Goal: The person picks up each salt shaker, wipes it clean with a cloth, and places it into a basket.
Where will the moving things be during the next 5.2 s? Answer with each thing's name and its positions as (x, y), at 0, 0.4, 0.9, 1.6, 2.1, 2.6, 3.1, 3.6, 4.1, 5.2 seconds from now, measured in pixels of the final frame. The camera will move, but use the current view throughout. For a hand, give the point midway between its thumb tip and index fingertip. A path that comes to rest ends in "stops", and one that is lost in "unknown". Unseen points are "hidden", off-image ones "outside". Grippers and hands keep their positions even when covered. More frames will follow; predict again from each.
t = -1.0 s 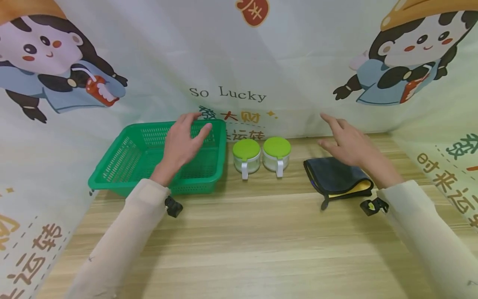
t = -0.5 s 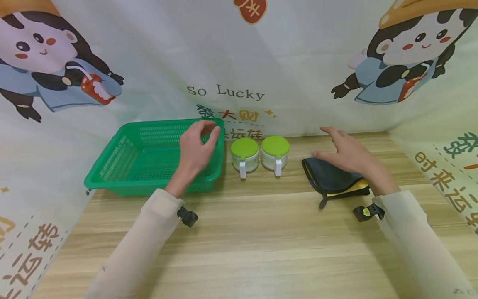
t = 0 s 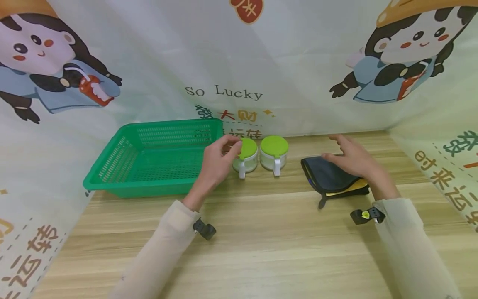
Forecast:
clear salt jar with green lid: (273, 153) (273, 153) (273, 153) (273, 153) (273, 152) (274, 152) (277, 153) (280, 152) (276, 149) (256, 144)
dark gray and yellow cloth: (334, 177) (334, 177) (334, 177) (335, 176) (338, 170) (340, 161) (342, 158) (340, 156) (331, 158) (301, 176)
left hand: (236, 142) (252, 151) (261, 158) (269, 162) (275, 164) (274, 162) (272, 162) (272, 161) (263, 161) (243, 155)
right hand: (314, 145) (321, 148) (328, 152) (336, 160) (333, 148) (334, 137) (338, 133) (334, 125) (322, 121) (275, 140)

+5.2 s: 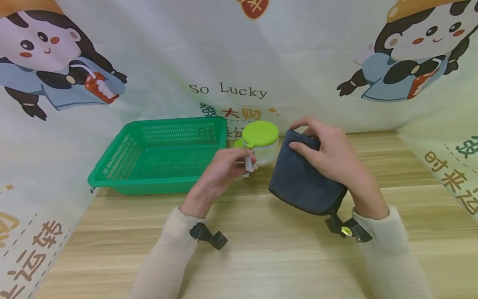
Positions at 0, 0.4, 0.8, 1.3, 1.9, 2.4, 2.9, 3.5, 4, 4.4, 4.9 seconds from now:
dark gray and yellow cloth: (306, 176) (295, 183) (295, 186) (292, 189) (291, 193) (291, 195) (287, 189) (288, 195) (288, 191) (286, 189) (291, 196)
right hand: (280, 139) (265, 150) (263, 154) (259, 157) (258, 161) (257, 165) (256, 156) (255, 166) (256, 161) (256, 156) (257, 164)

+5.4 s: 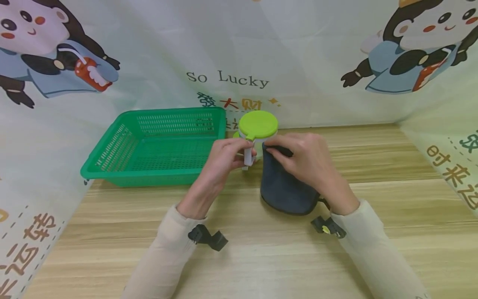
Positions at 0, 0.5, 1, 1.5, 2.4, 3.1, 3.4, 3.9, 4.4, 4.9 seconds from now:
dark gray and yellow cloth: (288, 182) (292, 190) (290, 182) (294, 190) (296, 189) (296, 185) (296, 187) (292, 177) (295, 182) (296, 181)
left hand: (247, 147) (245, 145) (247, 147) (243, 146) (243, 146) (244, 146) (241, 145) (242, 145) (240, 145) (236, 145)
right hand: (259, 149) (259, 156) (262, 147) (261, 157) (263, 156) (266, 150) (267, 152) (267, 142) stops

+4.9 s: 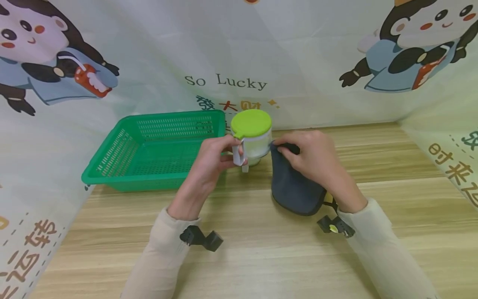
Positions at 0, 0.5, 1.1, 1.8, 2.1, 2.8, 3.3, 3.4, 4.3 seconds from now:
dark gray and yellow cloth: (297, 182) (292, 171) (280, 175) (285, 167) (289, 170) (287, 162) (289, 163) (290, 162) (296, 165)
right hand: (268, 145) (273, 135) (263, 144) (268, 134) (269, 137) (272, 132) (275, 131) (277, 129) (281, 130)

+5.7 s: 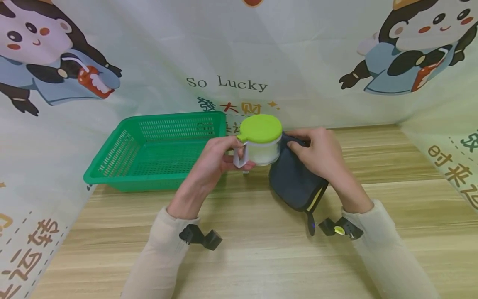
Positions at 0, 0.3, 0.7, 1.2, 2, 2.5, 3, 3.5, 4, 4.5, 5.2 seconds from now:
clear salt jar with green lid: (261, 140) (265, 142) (263, 141) (269, 145) (272, 148) (274, 151) (275, 150) (278, 154) (274, 147) (279, 157) (285, 180)
dark gray and yellow cloth: (297, 175) (299, 164) (301, 180) (301, 167) (306, 170) (307, 167) (307, 181) (308, 168) (300, 179) (305, 175) (315, 187)
left hand: (234, 151) (236, 152) (235, 152) (237, 154) (239, 155) (240, 156) (239, 155) (241, 156) (237, 152) (240, 157) (244, 168)
right hand: (278, 138) (281, 131) (277, 141) (281, 134) (283, 136) (284, 133) (281, 149) (283, 135) (279, 149) (277, 138) (274, 152)

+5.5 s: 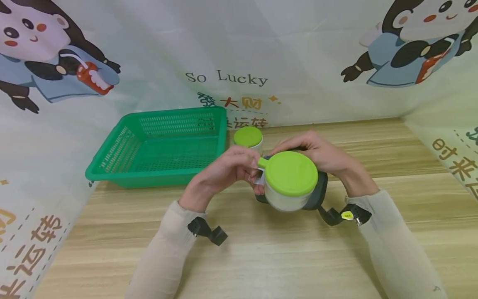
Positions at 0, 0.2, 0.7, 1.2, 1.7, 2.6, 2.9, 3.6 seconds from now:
clear salt jar with green lid: (290, 181) (292, 184) (289, 181) (288, 178) (283, 171) (280, 165) (269, 147) (257, 128)
dark gray and yellow cloth: (319, 188) (321, 191) (323, 185) (323, 184) (299, 203) (303, 188) (303, 172) (292, 167)
left hand: (250, 169) (251, 170) (249, 171) (245, 167) (240, 164) (235, 157) (230, 147) (233, 141)
right hand: (271, 156) (272, 157) (277, 157) (280, 157) (271, 161) (278, 154) (279, 139) (274, 133)

